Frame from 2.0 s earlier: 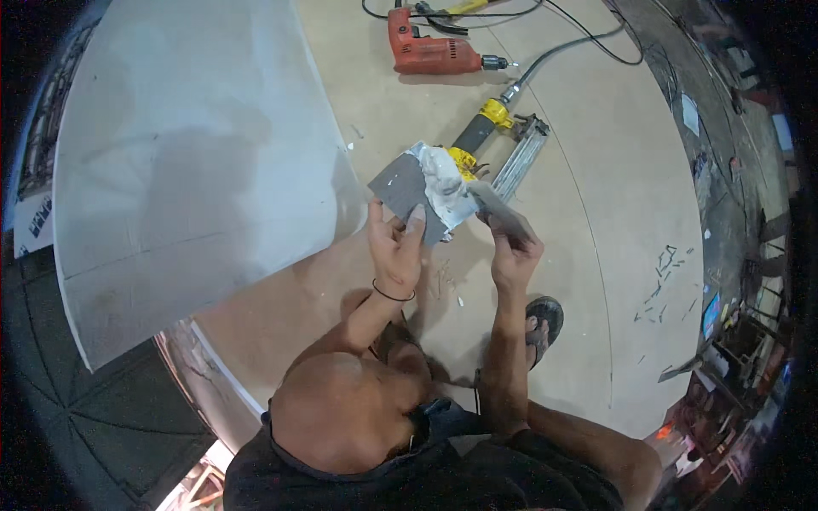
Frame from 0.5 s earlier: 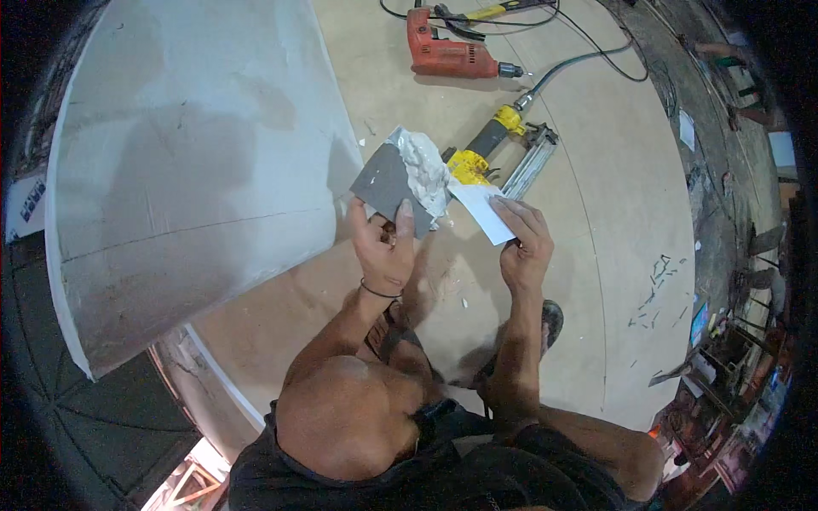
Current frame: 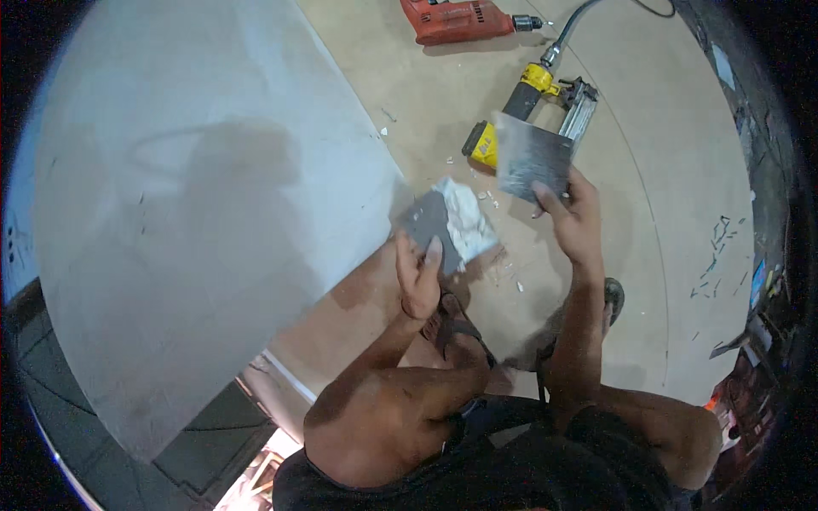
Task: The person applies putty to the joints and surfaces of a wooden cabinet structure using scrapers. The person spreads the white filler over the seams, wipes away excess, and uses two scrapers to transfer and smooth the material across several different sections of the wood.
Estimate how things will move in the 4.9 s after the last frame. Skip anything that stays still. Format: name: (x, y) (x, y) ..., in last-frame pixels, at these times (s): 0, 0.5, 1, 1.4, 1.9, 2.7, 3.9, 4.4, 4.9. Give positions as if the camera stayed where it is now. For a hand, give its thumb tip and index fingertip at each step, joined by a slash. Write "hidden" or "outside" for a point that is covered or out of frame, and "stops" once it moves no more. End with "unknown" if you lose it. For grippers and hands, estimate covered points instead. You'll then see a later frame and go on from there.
wide gray scraper with white putty: (450, 226) (453, 295) (457, 296) (455, 291) (459, 283) (460, 268) (467, 272) (465, 259) (468, 260)
thin metal scraper blade: (533, 158) (428, 138) (405, 159) (462, 156) (421, 123) (405, 129) (419, 93) (406, 107) (405, 95)
left hand: (437, 241)/(416, 216) (438, 309)/(426, 283) (440, 309)/(423, 280) (440, 307)/(425, 279) (443, 300)/(426, 273) (438, 288)/(421, 262) (449, 288)/(437, 263) (449, 276)/(434, 250) (449, 276)/(436, 252)
right hand: (537, 186)/(537, 166) (454, 168)/(447, 140) (436, 187)/(429, 153) (481, 187)/(469, 155) (442, 150)/(439, 127) (428, 132)/(420, 114) (437, 112)/(435, 88) (428, 122)/(421, 105) (437, 120)/(432, 98)

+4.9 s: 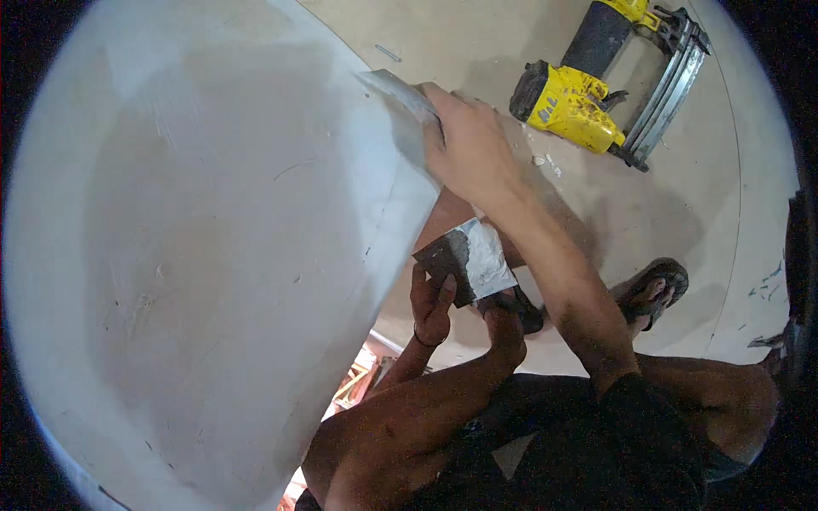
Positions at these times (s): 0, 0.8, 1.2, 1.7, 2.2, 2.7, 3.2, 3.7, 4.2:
thin metal scraper blade: (400, 96) (411, 113) (392, 101) (442, 90) (385, 109) (408, 90) (404, 86) (430, 105) (332, 126)
right hand: (433, 121)/(427, 98) (454, 131)/(435, 99) (419, 118)/(405, 94) (472, 119)/(456, 93) (420, 134)/(407, 107) (435, 122)/(421, 88) (423, 98)/(418, 80) (459, 117)/(449, 93) (367, 134)/(339, 115)

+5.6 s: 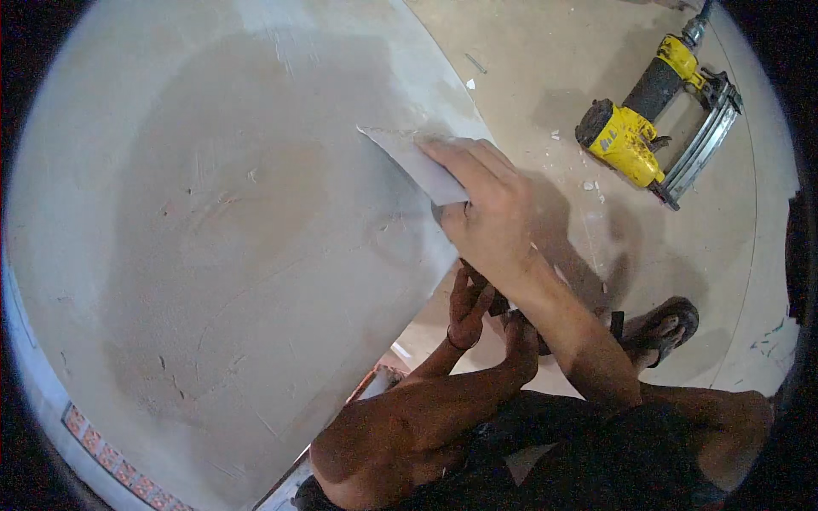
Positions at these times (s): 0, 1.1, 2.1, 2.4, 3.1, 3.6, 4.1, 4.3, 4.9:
wide gray scraper with white putty: (491, 291) (492, 275) (493, 284) (496, 290) (499, 276) (512, 283) (506, 268) (515, 269) (504, 276)
thin metal scraper blade: (417, 164) (420, 160) (424, 156) (433, 184) (443, 175) (479, 176) (507, 217) (472, 144) (515, 182)
left hand: (488, 288)/(476, 257) (484, 274)/(473, 247) (490, 281)/(475, 253) (483, 281)/(470, 253) (482, 281)/(469, 251) (503, 281)/(492, 251) (494, 276)/(485, 246) (501, 279)/(489, 247) (492, 290)/(482, 258)
right hand: (454, 185)/(437, 142) (448, 173)/(436, 140) (468, 178)/(443, 138) (471, 205)/(445, 161) (482, 188)/(460, 161) (512, 197)/(499, 161) (531, 220)/(513, 189) (508, 173)/(490, 143) (539, 206)/(525, 183)

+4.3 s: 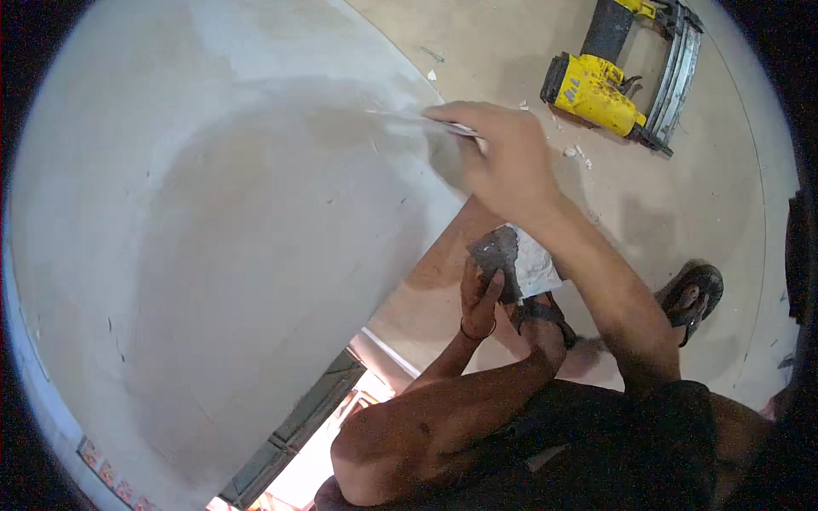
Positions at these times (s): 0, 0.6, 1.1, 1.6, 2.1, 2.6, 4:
wide gray scraper with white putty: (514, 262) (504, 271) (498, 290) (508, 260) (511, 285) (522, 237) (543, 282)
thin metal scraper blade: (427, 124) (480, 154) (442, 220) (490, 171) (463, 241) (580, 255) (438, 271)
left hand: (500, 274)/(484, 243) (493, 287)/(477, 255) (492, 292)/(477, 265) (501, 273)/(493, 244) (503, 270)/(497, 245) (506, 254)/(493, 221) (529, 455)/(592, 402)
right hand: (469, 146)/(443, 119) (511, 175)/(489, 152) (461, 221)/(447, 198) (531, 184)/(514, 154) (485, 236)/(465, 212) (617, 262)/(601, 245) (466, 271)/(443, 246)

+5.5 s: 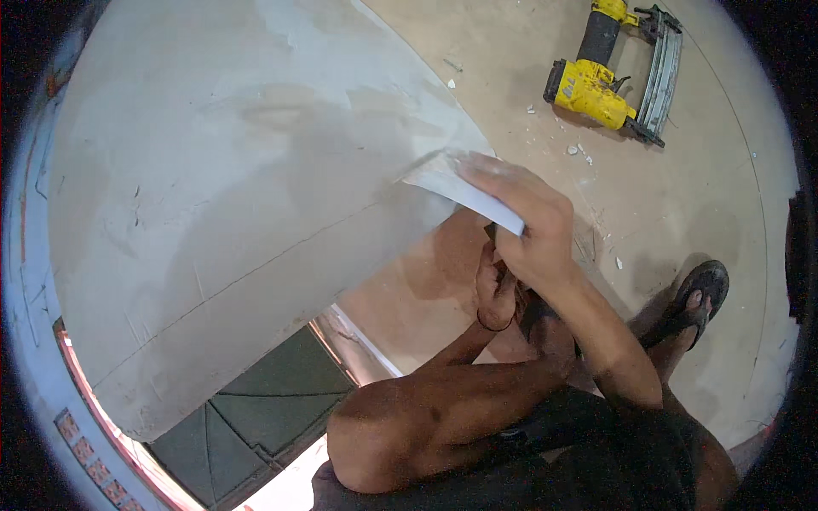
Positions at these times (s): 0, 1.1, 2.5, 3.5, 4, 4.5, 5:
wide gray scraper with white putty: (493, 235) (518, 263) (527, 250) (513, 277) (519, 275) (511, 268) hidden
thin metal scraper blade: (463, 190) (469, 167) (593, 261) (513, 191) (543, 164) (481, 220) (460, 239)
left hand: (516, 265)/(501, 236) (510, 272)/(499, 248) (510, 261)/(503, 238) (499, 291)/(489, 267) (504, 288)/(494, 272) (512, 286)/(505, 264) (504, 289)/(501, 266)
right hand: (487, 205)/(466, 172) (499, 182)/(476, 152) (618, 272)/(600, 255) (538, 203)/(520, 181) (542, 180)/(537, 161) (516, 227)/(493, 209) (495, 245)/(478, 220)

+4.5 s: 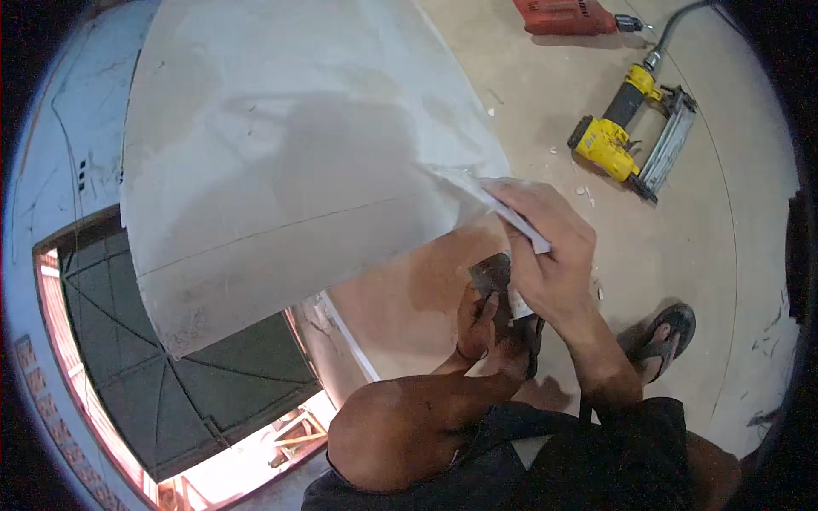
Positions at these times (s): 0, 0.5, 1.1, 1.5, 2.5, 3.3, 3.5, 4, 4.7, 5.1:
wide gray scraper with white putty: (501, 281) hidden hidden hidden hidden (506, 263) hidden hidden hidden hidden
thin metal scraper blade: (488, 202) (462, 224) (453, 212) (467, 243) (459, 244) (413, 271) (434, 203) (444, 254) (409, 220) (416, 285)
left hand: (499, 299)/(496, 276) (490, 301)/(491, 277) (488, 370)/(524, 334) (495, 410)/(532, 370) (478, 419)/(517, 393) (455, 411)/(498, 385) (464, 416)/(500, 382) (452, 426)/(494, 405) (449, 431)/(498, 401) (444, 434)/(488, 410)
right hand: (521, 218)/(502, 191) (495, 238)/(484, 206) (498, 236)/(472, 201) (508, 252)/(494, 222) (503, 254)/(477, 226) (464, 280)/(461, 235) (493, 230)/(457, 185) (461, 282)/(460, 231) (452, 251)/(440, 194) (431, 304)/(428, 254)

